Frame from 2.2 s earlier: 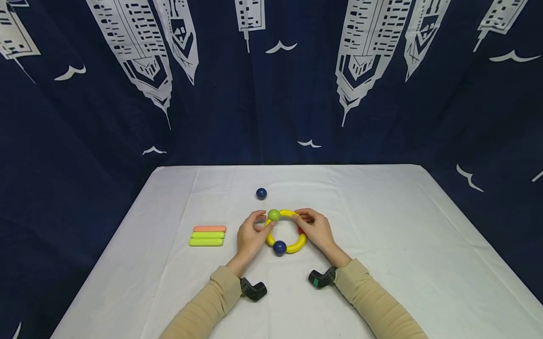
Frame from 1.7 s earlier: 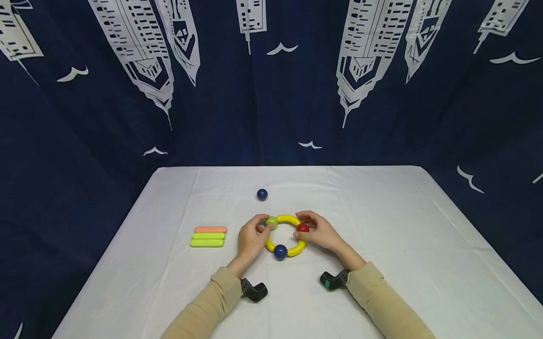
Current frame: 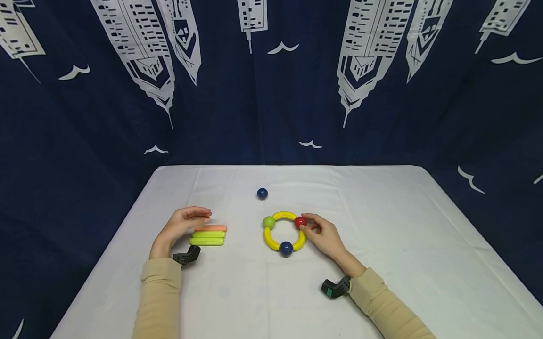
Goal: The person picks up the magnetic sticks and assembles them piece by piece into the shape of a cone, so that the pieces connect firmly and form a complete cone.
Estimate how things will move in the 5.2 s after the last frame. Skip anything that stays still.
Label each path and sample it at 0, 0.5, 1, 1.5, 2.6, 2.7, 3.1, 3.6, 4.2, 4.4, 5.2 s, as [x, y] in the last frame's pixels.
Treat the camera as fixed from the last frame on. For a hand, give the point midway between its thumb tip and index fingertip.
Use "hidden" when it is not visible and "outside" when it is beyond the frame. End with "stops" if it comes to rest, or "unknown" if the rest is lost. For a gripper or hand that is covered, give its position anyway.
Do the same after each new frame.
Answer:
orange magnetic stick: [211, 228] [214, 226] [215, 223] [216, 202] [262, 205] [263, 205] [265, 207] [265, 206] [268, 204] [271, 202] [281, 197]
left hand: [216, 216] [215, 221] [219, 221] [220, 200] [267, 203] [268, 203] [270, 205] [267, 207] [283, 243] [279, 240] [264, 224]
right hand: [306, 221] [307, 222] [307, 222] [307, 222] [304, 228] [304, 228] [304, 229] [304, 229] [305, 228] [304, 230] [301, 237]

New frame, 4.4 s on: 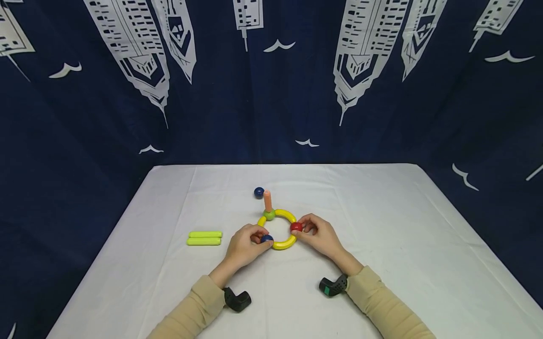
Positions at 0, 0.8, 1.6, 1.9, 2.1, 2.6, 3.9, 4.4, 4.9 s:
orange magnetic stick: [268, 202] [278, 196] [283, 203] stops
lime green magnetic stick: [205, 234] [205, 234] [205, 234] [205, 234] [205, 234] [211, 234] [237, 201] [259, 200] [260, 202]
left hand: [276, 239] [261, 223] [256, 216] [237, 211] [222, 215] [213, 227] [241, 197] [262, 196] [265, 200]

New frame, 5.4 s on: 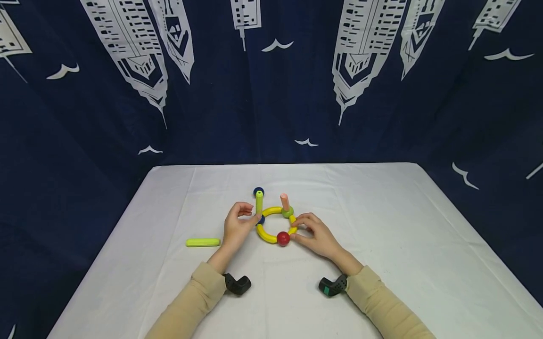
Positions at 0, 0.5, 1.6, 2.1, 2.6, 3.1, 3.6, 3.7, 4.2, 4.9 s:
orange magnetic stick: [285, 202] [285, 203] [300, 210] [301, 211] [299, 209] [298, 208] [296, 209] [296, 217] [295, 210] [294, 210]
lime green magnetic stick: [260, 203] [259, 204] [273, 191] stops
lime green magnetic stick: [203, 243] [203, 243] [203, 243] [203, 243] [203, 243] [206, 243] [224, 223] [231, 216] [252, 213] [258, 212]
left hand: [263, 211] [287, 235] [268, 228] [261, 222] [217, 225] [217, 240] [234, 213] [239, 208] [259, 205] [265, 206]
right hand: [297, 232] [298, 208] [299, 219] stops

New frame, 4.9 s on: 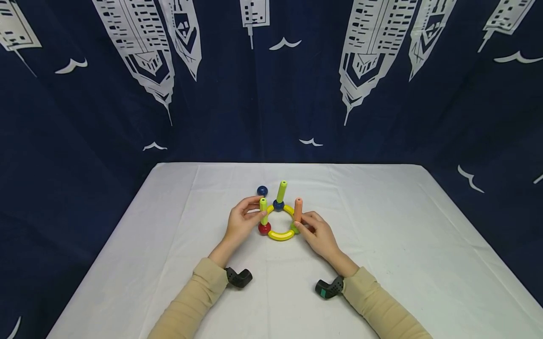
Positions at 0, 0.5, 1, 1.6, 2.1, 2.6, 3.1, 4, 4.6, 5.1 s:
lime green magnetic stick: [282, 191] [282, 191] [279, 193] [276, 196] [276, 196] [276, 196] [276, 196] [276, 196] [274, 197] [269, 208]
lime green magnetic stick: [264, 211] [264, 212] [269, 218] [271, 221] [271, 221] [271, 221] [271, 221] [271, 221] [275, 225] [288, 234]
dark blue magnetic ball: [262, 191] [262, 191] [262, 191] [262, 191] [260, 193] [262, 178] [295, 172] [301, 190] [302, 190] [291, 189]
left hand: [270, 205] [272, 219] [275, 230] [264, 188] [272, 193] [272, 177] [302, 171] [294, 177] [277, 208] [275, 218]

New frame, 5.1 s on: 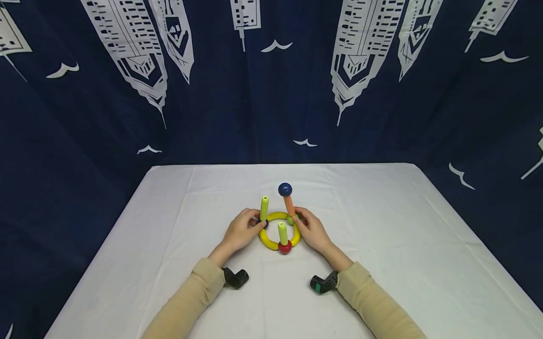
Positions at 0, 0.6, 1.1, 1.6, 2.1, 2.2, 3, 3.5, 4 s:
lime green magnetic stick: [264, 208] [268, 207] [268, 207] [270, 208] [270, 209] [270, 209] [268, 216] stops
dark blue magnetic ball: [285, 189] [284, 191] [279, 193] [279, 194] [279, 194] [278, 194] [277, 194] [278, 197] [280, 202]
left hand: [270, 219] [275, 208] [276, 208] [278, 208] [278, 211] [277, 211] [283, 191] [283, 194] [285, 200]
right hand: [299, 213] [298, 213] [297, 214] [296, 213] [298, 213] [299, 212] [290, 237] [289, 233] [289, 230]

